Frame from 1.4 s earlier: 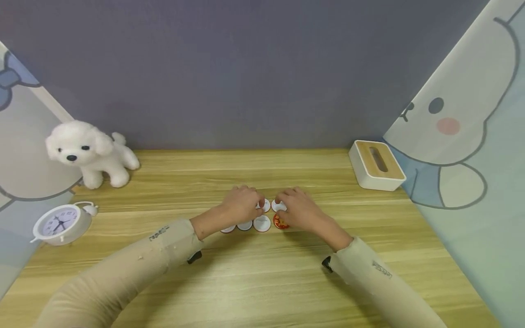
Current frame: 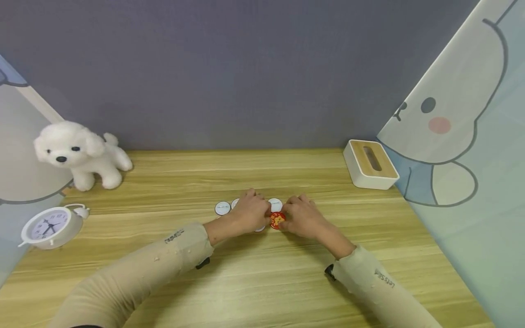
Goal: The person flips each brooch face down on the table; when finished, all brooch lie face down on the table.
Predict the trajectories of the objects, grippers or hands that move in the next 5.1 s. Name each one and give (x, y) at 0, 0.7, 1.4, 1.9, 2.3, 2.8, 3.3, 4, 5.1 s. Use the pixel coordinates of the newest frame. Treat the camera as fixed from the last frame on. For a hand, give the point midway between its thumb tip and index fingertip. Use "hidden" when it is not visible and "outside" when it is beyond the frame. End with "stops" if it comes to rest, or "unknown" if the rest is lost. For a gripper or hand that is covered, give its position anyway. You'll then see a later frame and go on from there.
left hand: (268, 224) (268, 226) (273, 225) (272, 225) (271, 221) (274, 214) (273, 220) stops

